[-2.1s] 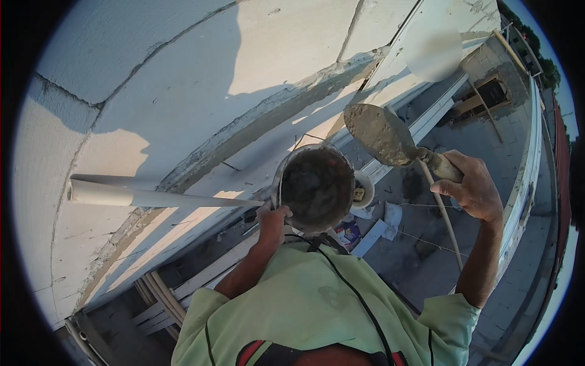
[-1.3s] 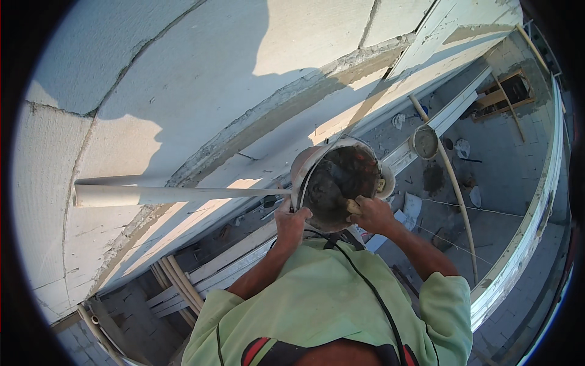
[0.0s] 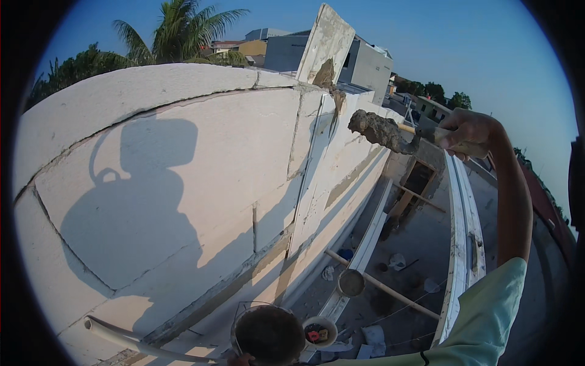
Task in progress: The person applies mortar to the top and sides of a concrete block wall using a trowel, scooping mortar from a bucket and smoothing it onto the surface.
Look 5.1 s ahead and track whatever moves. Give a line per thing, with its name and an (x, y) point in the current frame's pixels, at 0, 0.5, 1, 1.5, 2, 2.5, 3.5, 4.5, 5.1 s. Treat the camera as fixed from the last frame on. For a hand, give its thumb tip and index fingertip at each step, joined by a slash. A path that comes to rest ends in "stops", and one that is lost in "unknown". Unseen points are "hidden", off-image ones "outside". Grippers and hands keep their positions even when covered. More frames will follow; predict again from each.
mortar bucket with wire handle: (268, 335) (266, 325) (277, 334) (278, 330) (277, 335) (270, 340) (271, 339) (274, 329) (283, 323)
masonry trowel with wooden handle: (400, 138) (351, 73) (383, 64) (324, 268) (290, 324) (287, 339) (282, 347) (317, 290) (393, 81)
left hand: (251, 355)/(250, 355) (253, 347)/(249, 347) (264, 360)/(261, 356) (260, 349)/(258, 346) (262, 358)/(261, 353) (251, 359)/(251, 354) (253, 361)/(251, 354) (251, 350)/(250, 342) (264, 344)/(260, 340)
right hand: (443, 149)/(446, 149) (365, 65)/(368, 54) (405, 76)/(407, 64) (371, 280)/(371, 261) (305, 329)/(305, 322) (308, 340)/(302, 329) (297, 356)/(300, 345) (358, 303)/(361, 286) (430, 84)/(437, 83)

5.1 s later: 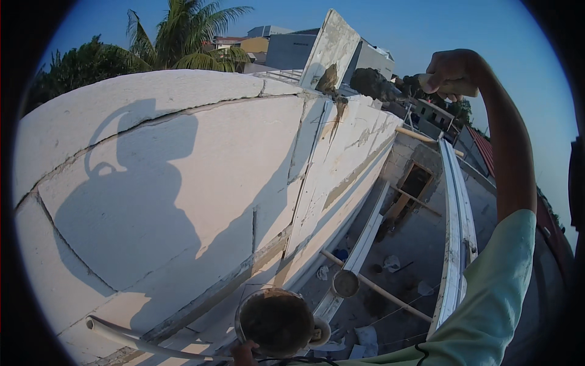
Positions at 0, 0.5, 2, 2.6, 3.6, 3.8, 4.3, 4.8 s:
mortar bucket with wire handle: (275, 322) (274, 322) (266, 328) (263, 331) (263, 337) (263, 337) (265, 338) (267, 324)
masonry trowel with wooden handle: (391, 88) (346, 77) (366, 162) (283, 322) (276, 330) (285, 330) (280, 345) (266, 329)
left hand: (256, 343)/(252, 339) (256, 346)/(253, 343) (246, 350)/(244, 345) (248, 353)/(244, 349) (240, 356)/(238, 351) (244, 357)/(241, 351) (243, 357)/(240, 347) (244, 349)/(242, 342)
right hand: (428, 92)/(435, 91) (348, 68)/(352, 58) (395, 193)/(403, 178) (300, 330)/(301, 325) (297, 339)/(296, 329) (308, 337)/(308, 331) (293, 354)/(297, 345) (288, 345)/(293, 334)

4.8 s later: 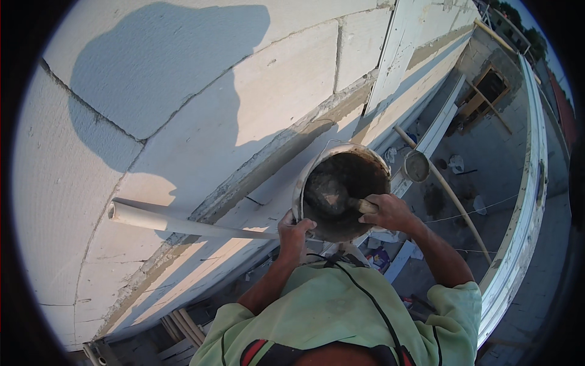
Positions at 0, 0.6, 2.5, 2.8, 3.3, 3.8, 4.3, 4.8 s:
mortar bucket with wire handle: (342, 191) (348, 190) (367, 198) (362, 205) (348, 209) (349, 207) (338, 202) (341, 204)
masonry trowel with wooden handle: (340, 198) (412, 128) hidden hidden outside hidden (396, 161) (375, 177)
left hand: (311, 223)/(310, 214) (319, 219)/(318, 208) (338, 222)/(336, 216) (332, 237)/(332, 227) (322, 233)/(320, 223) (318, 234)/(318, 224) (319, 230)/(317, 223) (330, 228)/(327, 222)
right hand: (363, 221)/(369, 207) (462, 166)/(465, 147) unknown

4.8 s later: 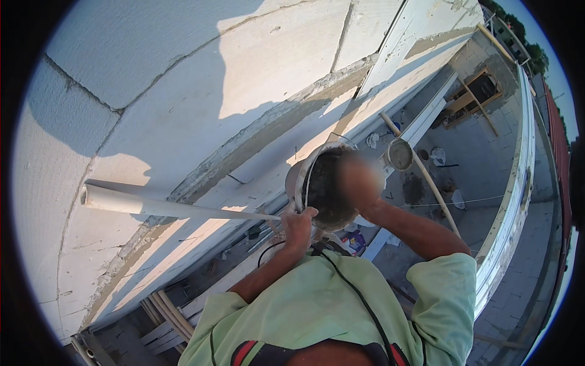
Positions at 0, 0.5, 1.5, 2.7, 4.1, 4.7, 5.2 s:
mortar bucket with wire handle: (326, 186) (329, 177) (330, 167) (334, 170) (355, 157) (371, 164) (358, 167)
masonry trowel with wooden handle: (365, 162) (346, 172) (342, 157) (354, 170) (409, 125) hidden hidden
left hand: (315, 211)/(310, 204) (310, 208)/(306, 195) (307, 202)/(305, 191) (306, 200)/(305, 186) (324, 182)/(322, 171) (335, 186)/(334, 175) (325, 192)/(325, 180)
right hand: (354, 177)/(355, 165) (363, 183)/(366, 173) (363, 176)/(366, 166) (384, 178)/(387, 164) (449, 163)/(452, 144) unknown

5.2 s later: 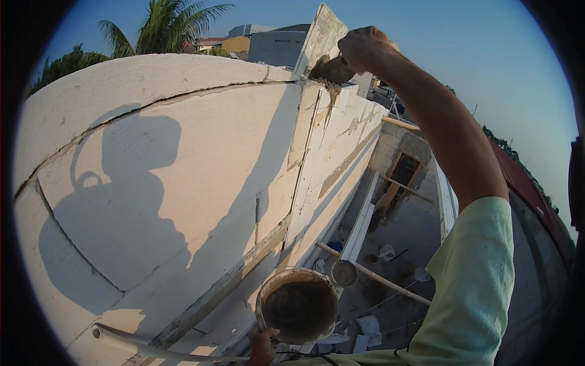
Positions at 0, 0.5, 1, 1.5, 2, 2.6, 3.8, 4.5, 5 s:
mortar bucket with wire handle: (298, 306) (293, 312) (292, 319) (279, 316) (290, 308) (294, 311) (290, 311) (288, 303) (288, 309)
masonry trowel with wooden handle: (342, 67) (342, 60) (336, 61) (339, 69) (354, 180) (304, 294) (302, 297) (288, 311) (326, 243)
left hand: (276, 331)/(273, 322) (273, 337)/(268, 329) (272, 342)/(267, 336) (266, 343)/(261, 336) (273, 333)/(268, 326) (281, 335)/(277, 329) (281, 337)/(270, 323) (272, 332)/(265, 321) (272, 336)/(267, 328)
right hand: (361, 63)/(355, 57) (361, 61)/(360, 61) (357, 52)/(352, 50) (365, 64)/(369, 56) (393, 192)/(394, 173) (322, 296)/(319, 287) (319, 303)/(319, 295) (309, 326)/(313, 317) (360, 258)/(365, 249)

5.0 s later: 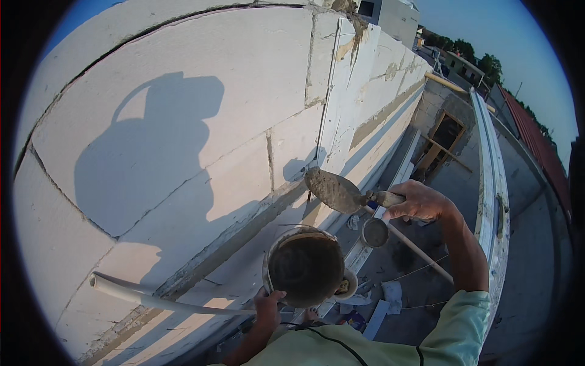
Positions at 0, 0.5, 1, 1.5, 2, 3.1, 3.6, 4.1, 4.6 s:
masonry trowel with wooden handle: (349, 195) (399, 6) (401, 15) (336, 239) (308, 276) (302, 281) (295, 270) (307, 268) (290, 264)
left hand: (283, 293)/(280, 285) (287, 296)/(284, 288) (286, 291)/(286, 282) (284, 289)/(282, 284) (280, 299)/(278, 296) (274, 306)/(272, 293) (276, 306)/(274, 295) (287, 301)/(282, 291) (276, 298)/(274, 290)
right hand: (385, 218)/(393, 208) (427, 35)/(431, 26) (423, 57)/(435, 53) (369, 253)/(375, 236) (327, 278)/(330, 272) (319, 295)/(325, 284) (307, 290)/(319, 282) (314, 284)/(327, 281) (306, 284)/(315, 271)

